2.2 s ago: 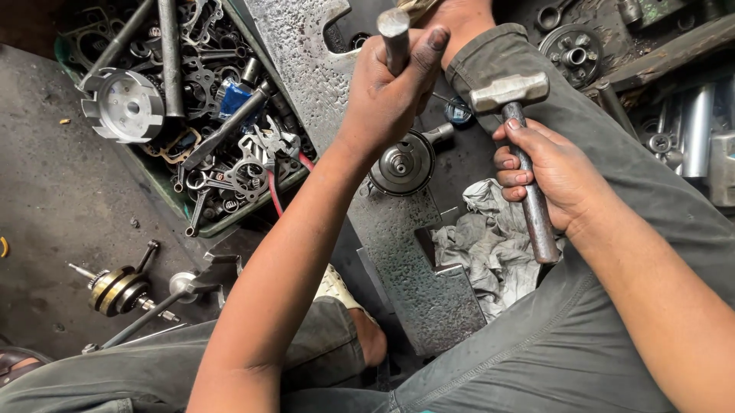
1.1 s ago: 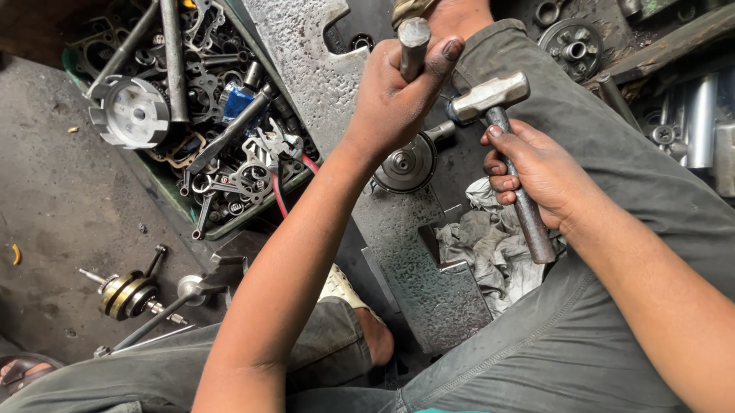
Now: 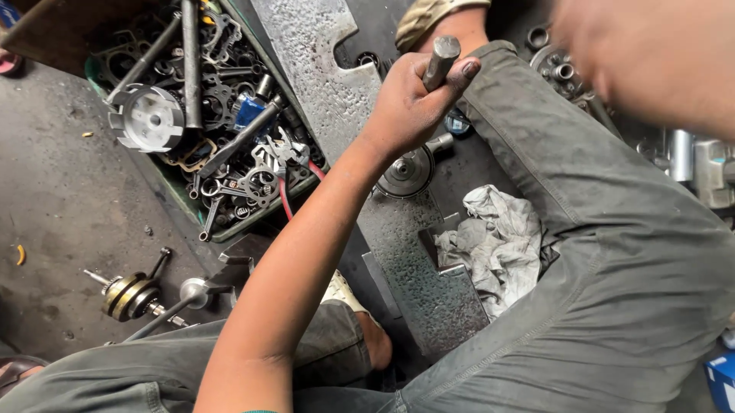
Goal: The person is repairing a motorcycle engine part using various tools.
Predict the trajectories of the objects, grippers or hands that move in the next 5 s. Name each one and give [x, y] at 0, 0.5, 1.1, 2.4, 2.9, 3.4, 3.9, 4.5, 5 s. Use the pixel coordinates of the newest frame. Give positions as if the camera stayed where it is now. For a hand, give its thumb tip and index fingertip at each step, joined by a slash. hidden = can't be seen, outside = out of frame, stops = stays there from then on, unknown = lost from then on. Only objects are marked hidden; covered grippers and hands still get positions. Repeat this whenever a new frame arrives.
small steel sledge hammer: [641, 129] [640, 117] [632, 110] [638, 73] [690, 86] [723, 94] stops
solid steel punch rod: [440, 64] [454, 56] [457, 66] [439, 84] [494, 139] [666, 65] hidden hidden hidden
steel ball bearing: [457, 123] [457, 123] [457, 123] [457, 123] [457, 123] [457, 123] [457, 123] [457, 123] [475, 93]
blue and clear plastic wrapper: [457, 123] [457, 123] [457, 123] [457, 123] [457, 123] [457, 123] [457, 123] [457, 123] [475, 93]
left hand: [475, 67]/[435, 99] [492, 58]/[450, 91] [497, 69]/[451, 104] [488, 83]/[453, 113] [583, 8]/[550, 49] [555, 196]/[520, 143] [423, 265]/[391, 182] [413, 256]/[394, 200] [403, 287]/[396, 224]
right hand: outside/[611, 7] [675, 75]/[638, 89] [642, 75]/[613, 84] [605, 80]/[592, 85] [734, 28]/[704, 36] [683, 37]/[651, 40] [370, 187]/[378, 129] [456, 122]/[441, 100] [472, 85]/[468, 70]

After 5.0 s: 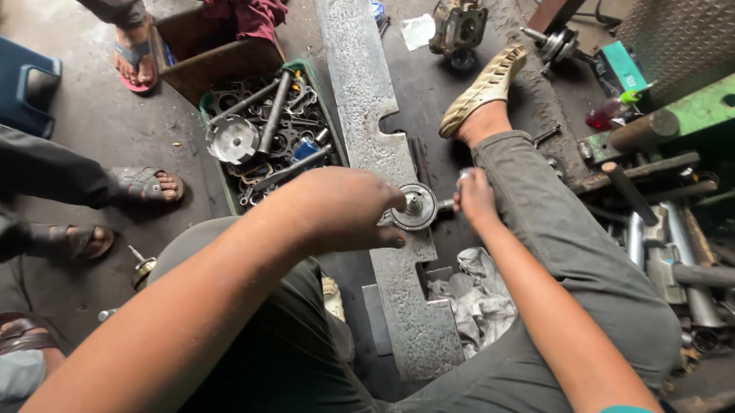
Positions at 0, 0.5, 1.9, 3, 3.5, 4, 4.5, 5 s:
steel ball bearing: [465, 178] [412, 192] [477, 190] [455, 197] [439, 199] [442, 172] [431, 168] [426, 170]
blue and clear plastic wrapper: [465, 178] [412, 189] [464, 183] [436, 193] [418, 193] [424, 165] [406, 156] [487, 112]
left hand: [399, 247]/[400, 212] [395, 263]/[394, 228] [430, 233]/[438, 186] [447, 211]/[437, 197] [432, 195]/[408, 188] [435, 198]/[423, 187] [414, 187]/[414, 168] [424, 182]/[420, 175]
right hand: [465, 180]/[462, 171] [403, 177]/[403, 178] [494, 155]/[468, 158] [465, 202]/[435, 174] [434, 212]/[426, 200] [423, 177]/[429, 175] [439, 195]/[444, 170] [502, 125]/[503, 121]

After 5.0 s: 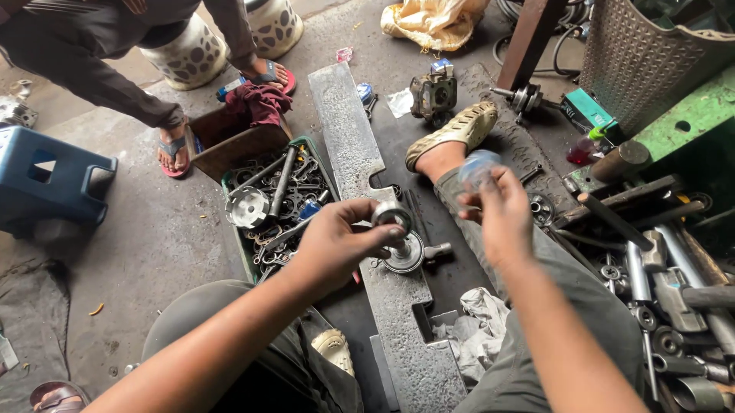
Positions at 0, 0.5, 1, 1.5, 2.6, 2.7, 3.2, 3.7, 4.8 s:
small steel sledge hammer: [622, 227] [622, 227] [622, 227] [622, 227] [622, 227] [622, 227] [622, 227] [622, 227] [661, 285]
hollow steel tube: [639, 272] [639, 272] [639, 272] [639, 272] [639, 272] [639, 272] [639, 272] [638, 261] [373, 228]
steel ball bearing: [393, 220] [405, 219] [416, 219] [400, 245] [408, 239] [403, 247] stops
blue and clear plastic wrapper: [478, 171] [515, 166] stops
left hand: [397, 232]/[395, 226] [396, 227]/[399, 203] [373, 201]/[371, 192] [360, 189]/[363, 173] [373, 187]/[379, 171] [400, 195]/[407, 179] [493, 250]/[497, 231] [488, 246]/[484, 228] [410, 237]/[404, 235]
right hand: [474, 180]/[476, 177] [408, 248]/[403, 197] [405, 241]/[412, 201] [398, 260]/[397, 229] [406, 259]/[422, 243] [420, 258]/[436, 254] [609, 292]/[633, 294] [640, 288]/[629, 301] [656, 277]/[663, 258]

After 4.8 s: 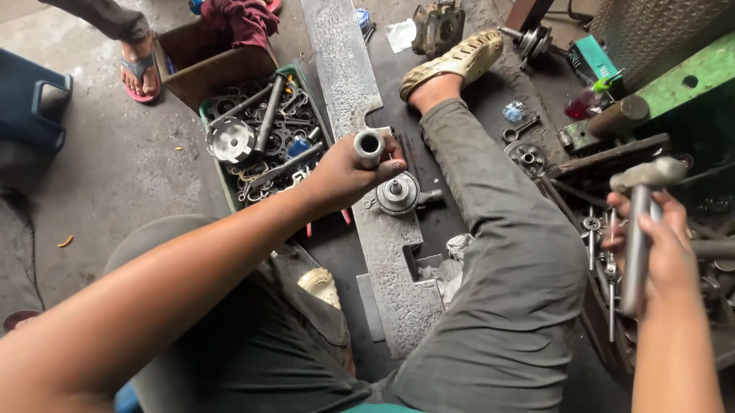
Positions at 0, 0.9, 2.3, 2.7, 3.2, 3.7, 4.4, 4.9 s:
small steel sledge hammer: [640, 224] [478, 97] [402, 168] [539, 150] [411, 148] [423, 153] hidden hidden
hollow steel tube: [369, 151] [384, 168] [382, 171] [387, 164] [384, 161] [374, 149] [562, 146] [606, 224]
left hand: [405, 167]/[399, 166] [413, 169]/[403, 178] [412, 169]/[403, 171] [414, 167]/[398, 176] [412, 168]/[397, 178] [410, 162]/[399, 174] [558, 163]/[544, 163] [546, 198]/[542, 181]
right hand: [639, 214]/[648, 197] [385, 165]/[394, 155] [401, 192]/[414, 167] [429, 161]/[433, 160] [412, 176]/[420, 148] [414, 176]/[415, 159] [594, 185]/[577, 187] outside

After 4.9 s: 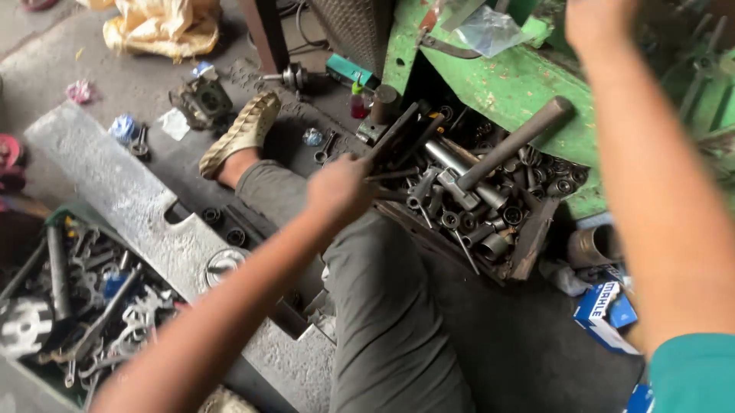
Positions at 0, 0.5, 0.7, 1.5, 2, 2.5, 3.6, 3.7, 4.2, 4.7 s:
small steel sledge hammer: hidden [408, 178] [408, 178] [408, 178] [408, 178] [408, 178] [440, 200] [443, 205] [456, 234] [447, 213]
hollow steel tube: [423, 187] [423, 187] [423, 187] [423, 187] [423, 187] [456, 174] [426, 168] [430, 169] [445, 173] [368, 129]
left hand: [370, 187]/[362, 176] [160, 227]/[152, 211] [186, 224]/[183, 218] [171, 237]/[172, 233] [193, 253]/[188, 246] [294, 206]/[281, 201] [410, 181]/[412, 173] [416, 179]/[417, 172] [438, 186]/[433, 185] [382, 160]/[373, 132]

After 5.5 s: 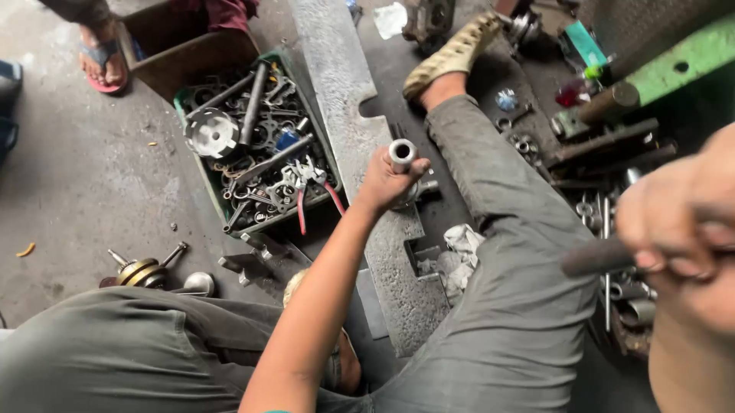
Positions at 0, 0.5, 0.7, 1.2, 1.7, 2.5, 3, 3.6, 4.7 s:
small steel sledge hammer: [655, 247] [504, 136] [569, 169] [555, 159] [559, 233] [423, 177] [459, 189] [430, 166] [695, 253]
hollow steel tube: [401, 158] [399, 161] [404, 160] [399, 156] [381, 154] [384, 167] [384, 159] [387, 169] hidden
left hand: [428, 163]/[411, 173] [425, 166]/[407, 175] [429, 166]/[409, 174] [422, 161]/[404, 170] [418, 148]/[396, 161] [408, 167]/[409, 163] [409, 163]/[408, 152] [411, 170]/[407, 171] [568, 131]/[506, 132]
right hand: [656, 203]/[609, 170] [459, 177]/[461, 158] [454, 175]/[461, 159] [595, 147]/[540, 164] [574, 176]/[521, 191] [402, 190]/[406, 166] [424, 183]/[411, 181] [418, 186]/[421, 161] [607, 131]/[580, 131]

